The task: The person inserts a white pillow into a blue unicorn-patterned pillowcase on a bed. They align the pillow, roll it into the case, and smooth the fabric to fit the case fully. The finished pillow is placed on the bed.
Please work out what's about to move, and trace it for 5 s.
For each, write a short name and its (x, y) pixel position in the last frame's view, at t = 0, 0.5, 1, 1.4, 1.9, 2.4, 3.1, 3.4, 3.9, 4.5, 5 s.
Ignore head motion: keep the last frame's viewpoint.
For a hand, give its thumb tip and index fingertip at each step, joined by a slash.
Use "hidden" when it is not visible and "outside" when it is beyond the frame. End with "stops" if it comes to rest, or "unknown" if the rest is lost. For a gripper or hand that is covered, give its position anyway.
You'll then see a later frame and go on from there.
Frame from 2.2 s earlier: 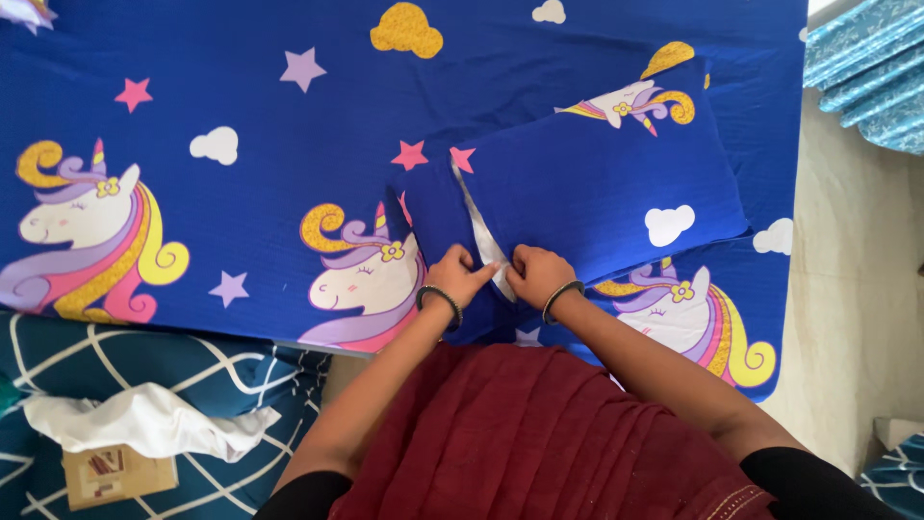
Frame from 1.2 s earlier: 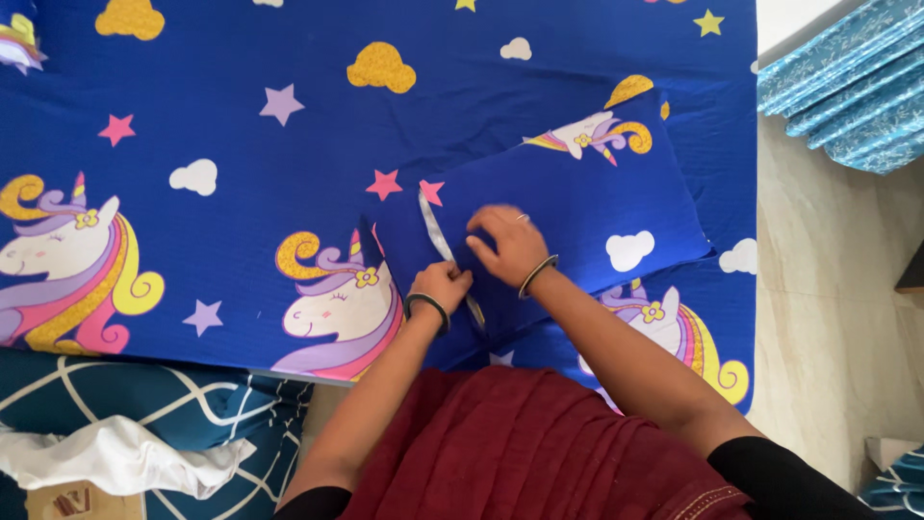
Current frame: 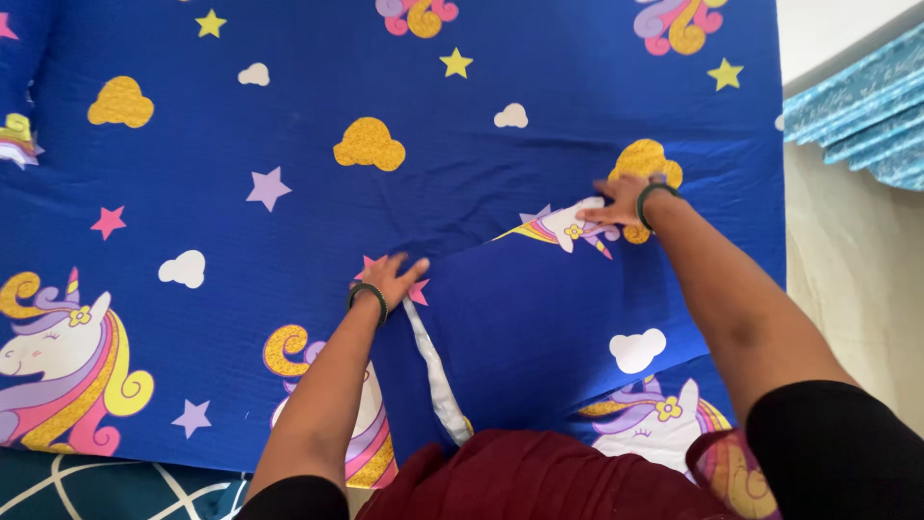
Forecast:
pillow in blue unicorn pillowcase: (541, 315) (558, 390) (514, 321) (512, 383) (508, 376) (504, 375) (482, 386) (464, 367) (403, 421) outside outside
left hand: (428, 264)/(403, 254) (457, 372)/(417, 319) (410, 386)/(382, 350) (414, 463)/(405, 448) (457, 370)/(444, 328) (446, 381)/(423, 337) (343, 392)/(307, 371) (289, 426)/(289, 430) (222, 449)/(186, 444) outside outside
right hand: (578, 215)/(595, 181) (654, 330)/(639, 265) (653, 354)/(666, 304) (623, 474)/(620, 445) (516, 367)/(528, 315) (544, 368)/(566, 318) (583, 371)/(626, 326) (616, 354)/(604, 344) (586, 387)/(578, 371) (248, 462)/(258, 447) (72, 477)/(75, 496)

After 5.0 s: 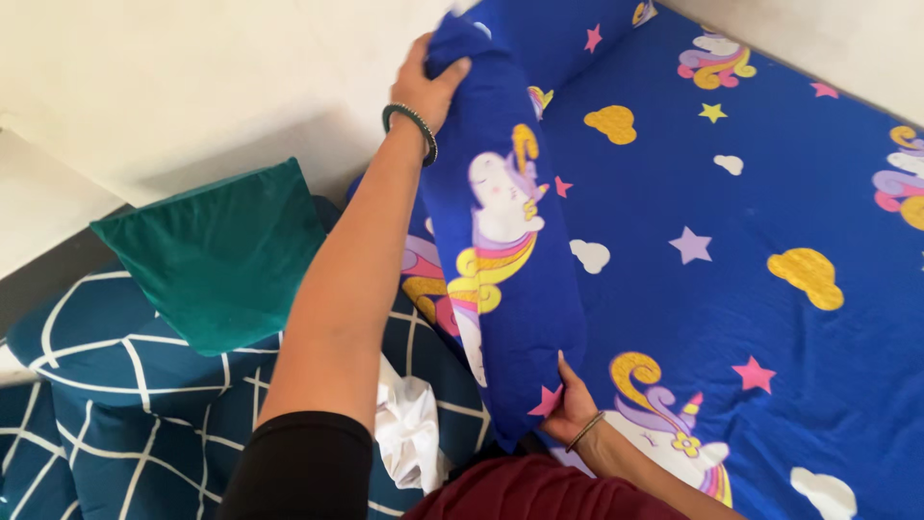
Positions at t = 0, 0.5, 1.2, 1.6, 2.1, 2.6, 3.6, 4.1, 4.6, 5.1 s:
pillow in blue unicorn pillowcase: (508, 231) (470, 190) (478, 204) (470, 142) (467, 54) (455, 59) (454, 88) stops
left hand: (466, 63)/(433, 31) (469, 235)/(420, 175) (456, 180)/(412, 186) (462, 129)/(426, 128) (468, 55)/(445, 26) (451, 83)/(432, 31) (439, 240)/(441, 215) (481, 331)/(499, 311) (536, 379)/(543, 362) (563, 409)/(565, 403)
right hand: (560, 350)/(523, 355) (453, 307)/(445, 326) (527, 240)/(522, 268) (510, 192)/(495, 224) (489, 131)/(467, 150) (466, 119)/(464, 143) (510, 312)/(523, 281) (557, 394)/(567, 361) (631, 493)/(646, 474) outside

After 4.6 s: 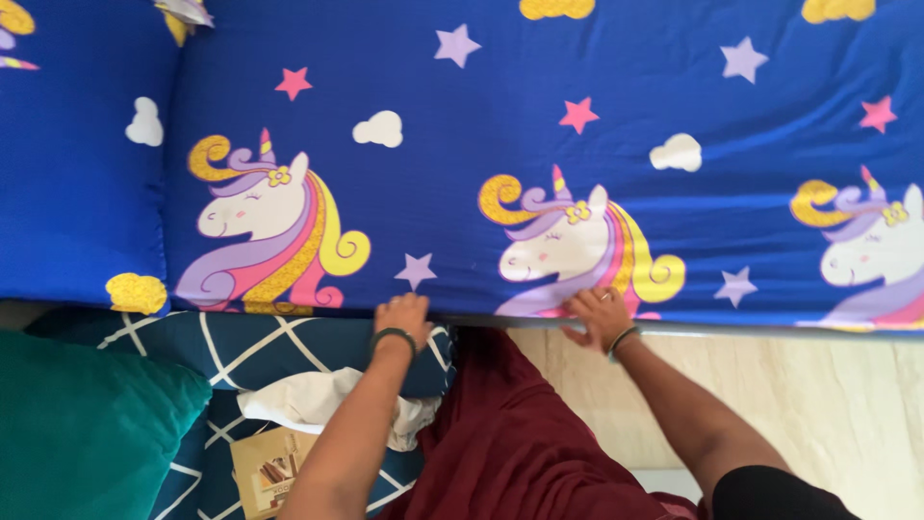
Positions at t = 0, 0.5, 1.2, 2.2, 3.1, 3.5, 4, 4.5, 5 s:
left hand: (425, 326)/(419, 307) (468, 322)/(466, 314) (615, 329)/(612, 319) (732, 347)/(728, 339) (920, 356)/(919, 339) (915, 384)/(912, 377) outside outside outside
right hand: (563, 329)/(560, 305) (601, 328)/(601, 325) (797, 335)/(792, 337) outside outside outside outside outside outside

